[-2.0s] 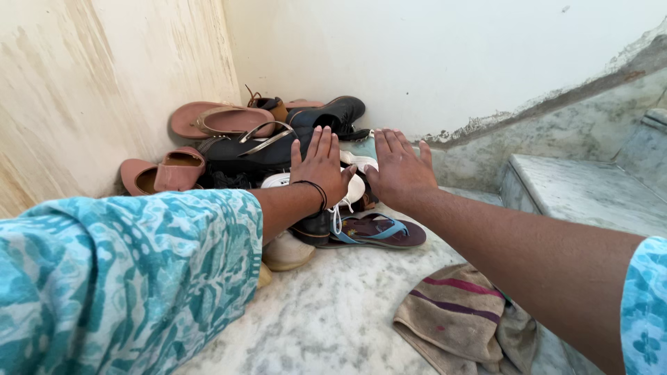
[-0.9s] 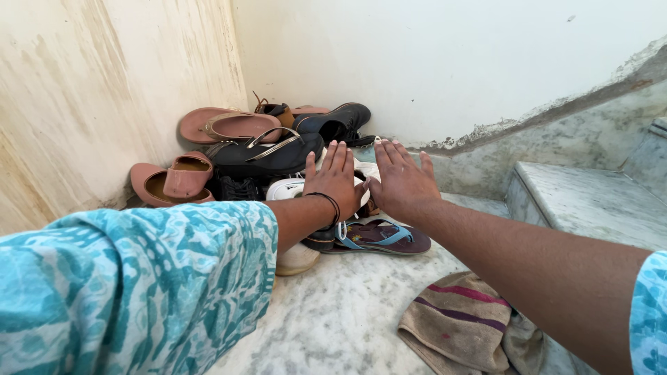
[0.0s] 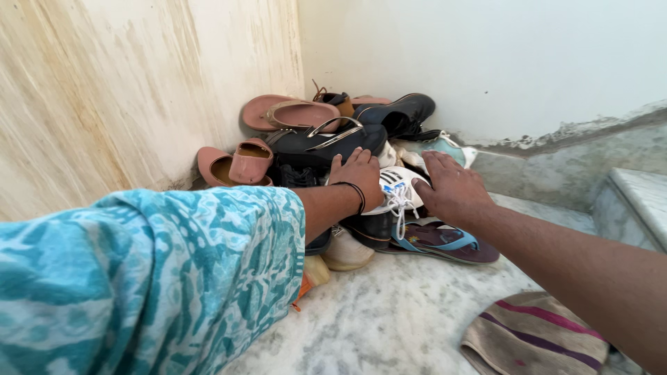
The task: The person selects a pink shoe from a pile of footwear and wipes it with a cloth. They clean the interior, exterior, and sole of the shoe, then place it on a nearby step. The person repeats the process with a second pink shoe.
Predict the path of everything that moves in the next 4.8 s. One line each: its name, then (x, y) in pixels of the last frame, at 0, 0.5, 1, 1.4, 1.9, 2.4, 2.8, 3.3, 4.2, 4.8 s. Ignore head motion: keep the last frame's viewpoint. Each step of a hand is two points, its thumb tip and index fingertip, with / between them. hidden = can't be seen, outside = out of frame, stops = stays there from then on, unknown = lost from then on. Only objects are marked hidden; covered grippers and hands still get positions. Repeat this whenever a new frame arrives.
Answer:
pink flat shoe: (251, 161) (251, 161) (251, 161) (251, 161) (251, 161) (251, 147) (292, 132) (398, 261) (432, 335) (432, 327)
grey striped cloth: (537, 335) (537, 335) (537, 335) (537, 335) (537, 335) (537, 335) (537, 335) (537, 335) (536, 319) (530, 313)
white sneaker with black stripes: (392, 190) (365, 186) (367, 188) (369, 193) stops
left hand: (377, 192)/(374, 161) (356, 196)/(346, 175) (357, 188)/(341, 183) (340, 155)/(329, 132) (277, 133)/(270, 122) (251, 144)/(250, 155) (265, 141)/(266, 145) (381, 269)/(376, 273) (417, 332)/(415, 331) (473, 357)/(437, 314)
right hand: (416, 181)/(429, 153) (385, 192)/(383, 179) (365, 186)/(363, 179) (357, 150)/(357, 146) (297, 138)/(293, 147) (252, 141)/(260, 155) (290, 133)/(293, 147) (409, 266)/(407, 272) outside/(524, 351) (480, 340)/(463, 314)

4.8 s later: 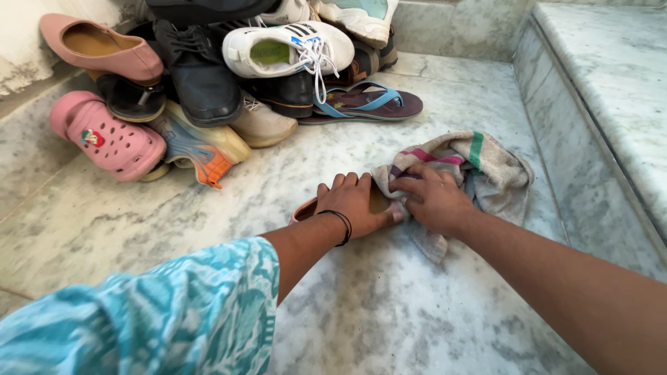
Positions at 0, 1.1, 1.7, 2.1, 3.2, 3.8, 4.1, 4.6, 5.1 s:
pink flat shoe: (365, 202) (368, 213) (351, 226) (353, 227) (359, 224) (351, 220) (363, 225) stops
grey striped cloth: (464, 182) (463, 198) (443, 212) (441, 208) (441, 210) (430, 215) (430, 216) (432, 216) (437, 219)
left hand: (399, 219)/(368, 186) (388, 222)/(365, 195) (341, 213)/(335, 211) (343, 215)/(337, 212) (344, 217)/(335, 214) (343, 220)/(339, 217) (383, 202)/(373, 160) (413, 160)/(402, 169) (384, 166)/(390, 163)
right hand: (410, 205)/(395, 184) (413, 209)/(410, 195) (383, 223)/(377, 210) (382, 215)/(371, 206) (398, 206)/(389, 191) (408, 196)/(411, 183) (407, 187)/(408, 187) (426, 158)/(418, 170) (416, 166)/(409, 154)

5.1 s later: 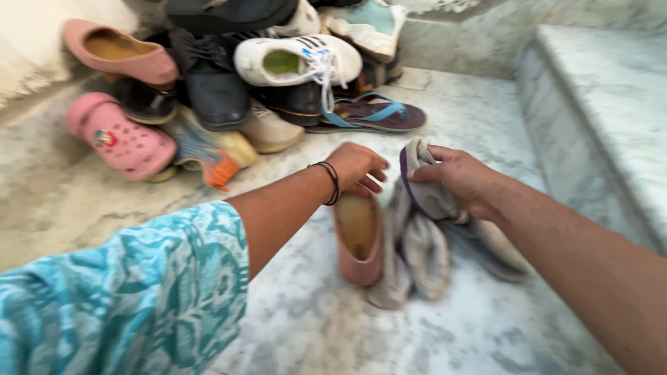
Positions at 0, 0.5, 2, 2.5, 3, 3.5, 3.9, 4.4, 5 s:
grey striped cloth: (432, 229) (416, 239) (416, 241) (421, 250) (423, 251) (424, 242) (420, 251) stops
left hand: (380, 175)/(387, 172) (336, 175)/(330, 176) (341, 184)/(332, 164) (340, 189)/(325, 179) (336, 212)/(324, 198) (340, 211)/(327, 195) (338, 212)/(331, 199) stops
right hand: (411, 175)/(404, 164) (352, 208)/(351, 197) (374, 206)/(365, 194) (398, 206)/(389, 202) (395, 212)/(383, 207) (366, 222)/(373, 203) (371, 219)/(379, 213) (401, 207)/(395, 206) (403, 224)/(389, 217)

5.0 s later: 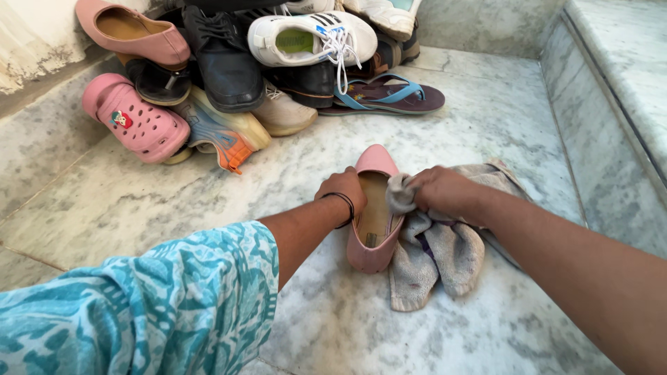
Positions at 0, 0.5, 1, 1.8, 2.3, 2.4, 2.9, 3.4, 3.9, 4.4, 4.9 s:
pink flat shoe: (375, 210) (379, 202) (382, 230) (366, 232) (346, 231) (343, 229) (341, 224) (347, 222) (390, 202) (373, 197) (372, 189)
grey striped cloth: (446, 234) (445, 230) (436, 236) (435, 232) (424, 236) (425, 234) (427, 236) (426, 234) (450, 233) (433, 227) (422, 221)
left hand: (358, 195)/(349, 181) (395, 163)/(375, 154) (389, 139)/(407, 144) (397, 137)/(403, 158) (394, 142)/(390, 160) (397, 146)/(391, 163) (406, 152)/(380, 173) (421, 181)/(389, 161) (391, 229)/(379, 180) (379, 152)/(361, 173) (365, 160)/(364, 173)
right hand: (424, 206)/(409, 199) (430, 178)/(418, 165) (402, 162)/(392, 151) (419, 139)/(413, 137) (396, 151)/(391, 149) (409, 151)/(404, 153) (407, 149)/(402, 149) (413, 154)/(409, 163) (448, 152)/(446, 159) (421, 145)/(414, 147) (413, 150)/(406, 149)

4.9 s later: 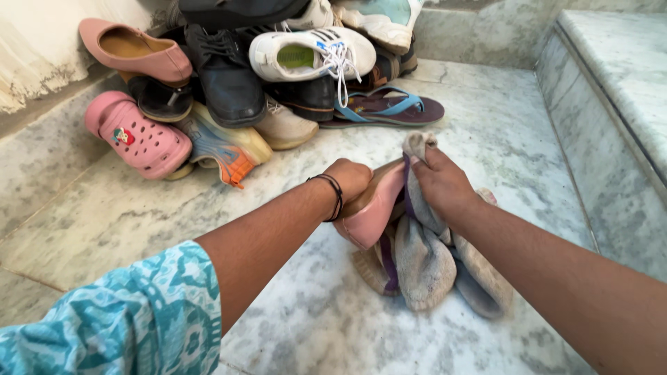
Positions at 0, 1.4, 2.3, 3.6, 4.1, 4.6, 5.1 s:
pink flat shoe: (374, 202) (375, 196) (386, 181) (386, 161) (421, 52) outside (473, 85)
grey striped cloth: (425, 234) (431, 243) (430, 258) (450, 264) (489, 217) (440, 212) (568, 271)
left hand: (367, 173)/(366, 186) (389, 163)/(401, 192) (375, 167)/(391, 189) (378, 118)/(406, 143) outside/(453, 28) outside (461, 1)/(497, 52)
right hand: (415, 163)/(407, 162) (444, 155)/(432, 156) (421, 169)/(401, 188) (430, 146)/(419, 159) (505, 6)/(473, 18) outside (608, 57)/(564, 44)

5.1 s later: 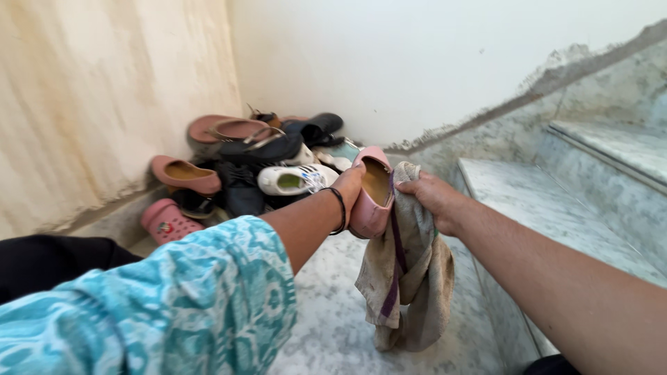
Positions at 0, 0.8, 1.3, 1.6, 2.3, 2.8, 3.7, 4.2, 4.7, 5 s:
pink flat shoe: (372, 192) (342, 256) (351, 261) (356, 261) (350, 261) (366, 267) (356, 245) (360, 252) (354, 248) (353, 244)
grey striped cloth: (409, 262) (375, 307) (373, 310) (376, 309) (385, 301) (388, 320) (377, 303) (371, 308) (371, 299) (368, 300)
left hand: (361, 163)/(381, 180) (332, 237)/(352, 243) (337, 239)/(356, 248) (344, 236)/(365, 251) (338, 240)/(360, 256) (366, 246)/(371, 261) (350, 233)/(356, 241) (353, 236)/(359, 250) (342, 236)/(354, 247) (342, 232)/(353, 246)
right hand: (398, 183)/(392, 178) (360, 260)/(359, 265) (359, 259)/(356, 264) (365, 256)/(363, 263) (372, 251)/(392, 233) (377, 258)/(380, 248) (361, 266)/(363, 265) (366, 282)/(361, 284) (359, 267)/(348, 261) (353, 272)/(344, 271)

